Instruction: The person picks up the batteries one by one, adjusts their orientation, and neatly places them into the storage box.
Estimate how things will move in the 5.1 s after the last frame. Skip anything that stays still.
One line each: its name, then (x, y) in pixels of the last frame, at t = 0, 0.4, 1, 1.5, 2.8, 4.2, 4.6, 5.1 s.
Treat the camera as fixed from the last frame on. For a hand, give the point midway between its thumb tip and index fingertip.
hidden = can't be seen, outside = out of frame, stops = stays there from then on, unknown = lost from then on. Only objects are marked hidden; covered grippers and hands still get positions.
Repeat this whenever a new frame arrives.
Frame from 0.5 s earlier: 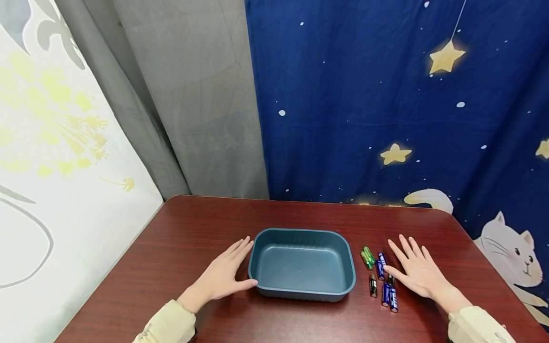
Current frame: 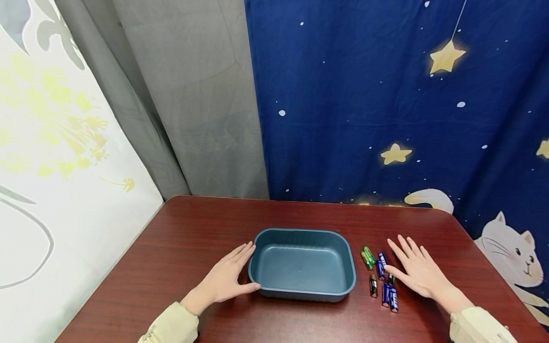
black battery: (392, 278) (392, 278) (392, 278) (392, 278) (392, 276) (395, 270) (384, 259) (361, 246)
right hand: (383, 254) (386, 251) (393, 254) (389, 273) (387, 279) (390, 273) (379, 262) (357, 248)

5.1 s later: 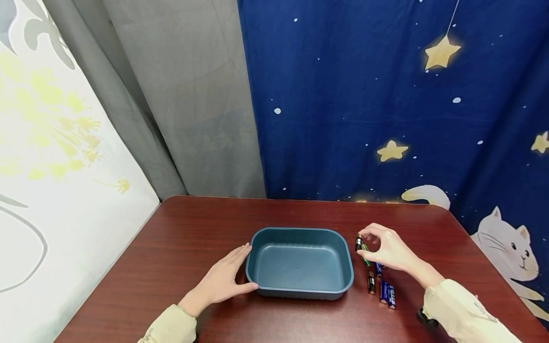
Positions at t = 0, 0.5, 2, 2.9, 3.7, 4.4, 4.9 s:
black battery: (359, 244) (333, 240) (267, 257) (261, 262) stops
right hand: (354, 246) (329, 242) (261, 259) (256, 263) (256, 258) (275, 248) (308, 246)

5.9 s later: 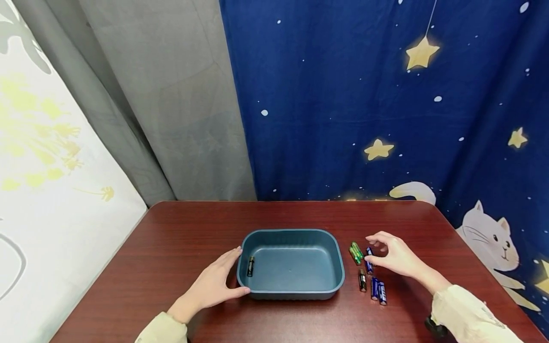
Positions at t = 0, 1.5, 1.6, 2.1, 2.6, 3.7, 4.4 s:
blue battery: (371, 254) (374, 255) (374, 253) (368, 245) (352, 238) (294, 247) (269, 255)
right hand: (361, 251) (369, 258) (369, 256) (364, 248) (347, 242) (288, 249) (263, 257)

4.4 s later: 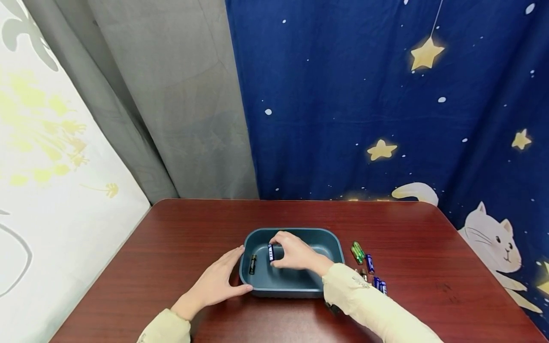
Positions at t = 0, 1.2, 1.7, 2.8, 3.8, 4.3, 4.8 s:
blue battery: (271, 253) (259, 262) stops
right hand: (265, 255) (254, 264) (252, 266) (280, 252) (324, 246) (348, 257) (371, 273)

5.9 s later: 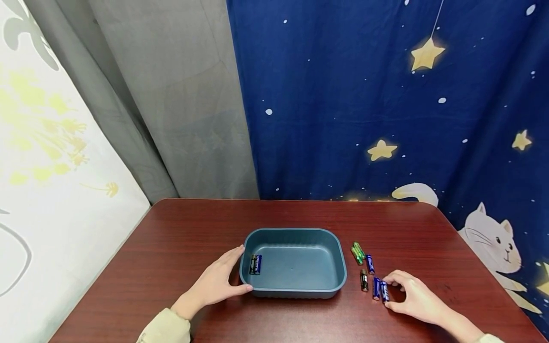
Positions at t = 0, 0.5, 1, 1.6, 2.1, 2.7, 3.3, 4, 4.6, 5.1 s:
blue battery: (385, 292) (382, 283) (371, 269) (351, 254) (320, 247) (287, 250) (271, 255) (264, 261) stops
right hand: (379, 296) (376, 288) (365, 272) (345, 256) (315, 250) (281, 253) (266, 257) (259, 263) (257, 265) (261, 257)

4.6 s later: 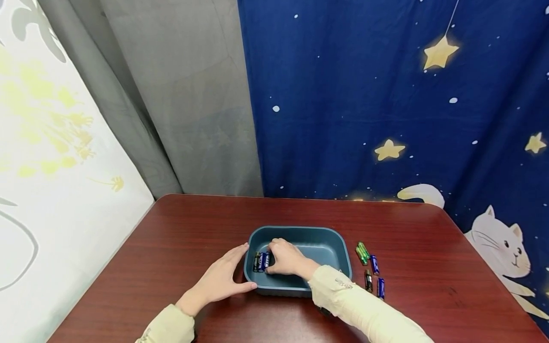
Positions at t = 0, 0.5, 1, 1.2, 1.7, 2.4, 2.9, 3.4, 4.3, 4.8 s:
blue battery: (381, 288) (381, 288) (381, 288) (381, 288) (381, 288) (383, 288) (383, 287) (385, 280) (364, 257) (339, 249)
right hand: (261, 263) (266, 254) (313, 251) (336, 252) (369, 265) (374, 290) (376, 292) (378, 284) (358, 260) (332, 251)

